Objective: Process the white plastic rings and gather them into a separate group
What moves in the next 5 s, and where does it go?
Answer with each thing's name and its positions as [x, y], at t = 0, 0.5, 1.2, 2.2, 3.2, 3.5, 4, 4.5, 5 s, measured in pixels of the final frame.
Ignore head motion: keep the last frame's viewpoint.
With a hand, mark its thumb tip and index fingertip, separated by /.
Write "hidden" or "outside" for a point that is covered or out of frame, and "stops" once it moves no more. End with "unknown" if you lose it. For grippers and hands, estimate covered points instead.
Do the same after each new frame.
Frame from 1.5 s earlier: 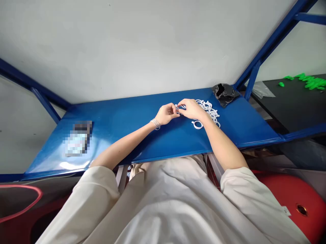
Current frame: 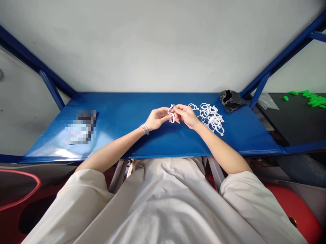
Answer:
white plastic ring: [171, 110] [173, 118] [172, 113] [172, 115] [173, 115] [173, 116] [166, 114] [148, 110] [147, 110]
white plastic ring: [173, 118] [168, 113] [170, 127] [170, 127] [170, 127] [170, 127] [170, 127] [171, 119] [170, 115]
left hand: [173, 118]/[173, 112] [169, 112]/[169, 109] [169, 119]/[170, 119] [171, 112]/[168, 112] [172, 114]/[168, 115] [173, 116]/[168, 116] [165, 112]/[163, 111] [148, 107]/[149, 102] [174, 117]/[168, 119]
right hand: [173, 107]/[173, 113] [170, 113]/[174, 117] [171, 108]/[172, 115] [169, 118]/[169, 114] [169, 118]/[171, 116] [167, 120]/[169, 116] [169, 128]/[171, 125] [172, 117]/[174, 119] [172, 117]/[170, 114]

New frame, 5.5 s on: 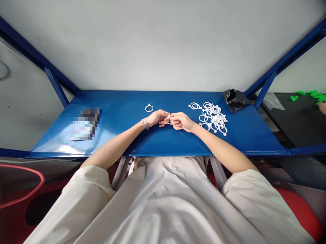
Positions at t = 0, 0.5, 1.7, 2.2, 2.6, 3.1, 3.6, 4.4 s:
white plastic ring: [170, 119] [171, 116] [174, 112] [187, 104] [177, 113] [172, 114] [165, 108] [149, 106]
white plastic ring: [194, 106] [194, 106] [194, 106] [194, 106] [194, 106] [194, 106] [191, 106] [176, 111]
white plastic ring: [197, 107] [197, 107] [197, 107] [197, 107] [197, 107] [197, 107] [193, 107] [176, 109]
left hand: [169, 117]/[164, 119] [169, 116]/[166, 118] [175, 114]/[173, 118] [177, 122]/[173, 122] [175, 119]/[173, 115] [176, 114]/[172, 113] [166, 113]/[166, 112] [175, 117]/[174, 105]
right hand: [170, 118]/[173, 119] [169, 116]/[172, 117] [171, 114]/[171, 111] [183, 105]/[188, 111] [172, 116]/[173, 113] [172, 111]/[170, 111] [187, 107]/[187, 103] [176, 110]/[178, 111]

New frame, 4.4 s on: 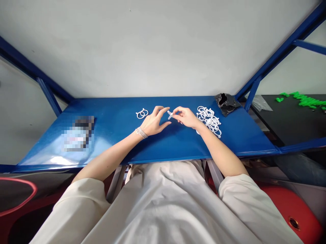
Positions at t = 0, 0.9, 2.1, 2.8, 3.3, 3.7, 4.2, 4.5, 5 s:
white plastic ring: [170, 116] [164, 133] [167, 123] [165, 119] [163, 116] [162, 117] [162, 119] hidden hidden
white plastic ring: [171, 114] [167, 126] [166, 117] [168, 119] [170, 121] [170, 119] [170, 118] [168, 117] [176, 113]
left hand: [170, 122]/[169, 110] [174, 134]/[163, 129] [172, 129]/[168, 117] [171, 123]/[168, 117] [169, 118]/[167, 114] [167, 120]/[166, 117] [169, 119]/[167, 121] [169, 117]/[167, 119] [172, 124]/[167, 126]
right hand: [171, 115]/[173, 115] [162, 118]/[172, 127] [166, 115]/[168, 114] [166, 118]/[167, 116] [169, 117]/[169, 117] [169, 116]/[168, 116] [167, 115]/[167, 119] [165, 116]/[169, 122] [174, 109]/[182, 115]

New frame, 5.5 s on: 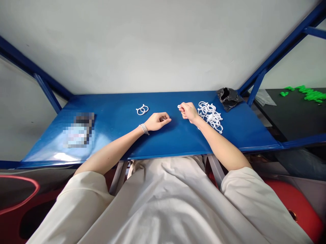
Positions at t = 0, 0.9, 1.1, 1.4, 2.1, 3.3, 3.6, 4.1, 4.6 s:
white plastic ring: hidden [165, 124] [165, 122] [167, 118] [149, 119] [143, 114] stops
white plastic ring: [180, 107] [171, 118] [172, 116] [175, 108] hidden [171, 115] [169, 116] [170, 120] [168, 114]
left hand: [173, 120]/[169, 122] [171, 116]/[168, 122] [170, 115]/[168, 120] [170, 114]/[166, 118] [173, 126]/[173, 130] [166, 114]/[164, 113] [172, 117]/[167, 117] [174, 124]/[164, 124] [169, 117]/[167, 117]
right hand: [177, 105]/[185, 109] [168, 110]/[173, 123] [168, 109]/[174, 121] [172, 101]/[174, 110] [165, 111]/[161, 112] [172, 111]/[169, 111] [168, 116]/[168, 114] [167, 124]/[171, 123] [164, 121]/[163, 109]

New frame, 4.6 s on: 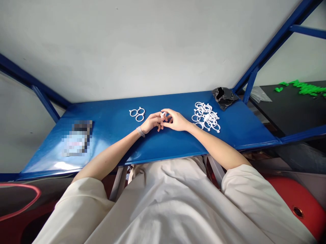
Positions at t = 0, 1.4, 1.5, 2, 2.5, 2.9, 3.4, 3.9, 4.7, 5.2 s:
white plastic ring: [164, 117] [166, 123] [166, 123] [167, 121] [142, 113] [141, 114] stops
white plastic ring: hidden hidden hidden hidden hidden [182, 115] [168, 128] [168, 128] [171, 122] [169, 120]
white plastic ring: hidden hidden hidden hidden hidden [181, 108] [166, 120] [168, 122] [169, 114] [168, 114]
left hand: [165, 119]/[164, 120] [168, 123]/[165, 129] [168, 123]/[165, 128] [170, 120]/[166, 127] [143, 118]/[139, 120] [159, 118]/[152, 119] [168, 118]/[165, 122] [168, 122]/[164, 126] [170, 124]/[169, 112] [173, 127]/[172, 118]
right hand: [162, 124]/[160, 112] [167, 125]/[170, 127] [166, 125]/[170, 127] [163, 117]/[168, 127] [198, 110]/[204, 111] [182, 105]/[185, 108] [165, 115]/[170, 120] [161, 120]/[174, 124] [168, 104]/[173, 114] [168, 105]/[174, 117]

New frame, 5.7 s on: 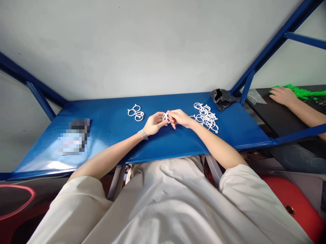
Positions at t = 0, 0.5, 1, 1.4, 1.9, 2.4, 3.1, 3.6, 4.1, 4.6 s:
white plastic ring: [166, 117] [163, 117] [165, 119] [163, 121] [160, 113] [153, 111] [169, 129] stops
left hand: [169, 122]/[167, 116] [169, 120]/[167, 114] [170, 123]/[169, 117] [170, 124]/[168, 118] [165, 115]/[164, 112] [155, 114]/[154, 107] [167, 118]/[166, 119] [165, 120]/[171, 114] [166, 118]/[166, 117] [167, 120]/[164, 120]
right hand: [165, 109]/[172, 120] [165, 109]/[173, 118] [165, 110]/[174, 118] [164, 110]/[173, 119] [166, 108]/[174, 117] [167, 107]/[174, 117] [165, 110]/[170, 118] [162, 121]/[163, 115] [162, 119]/[168, 120] [159, 123]/[165, 120]

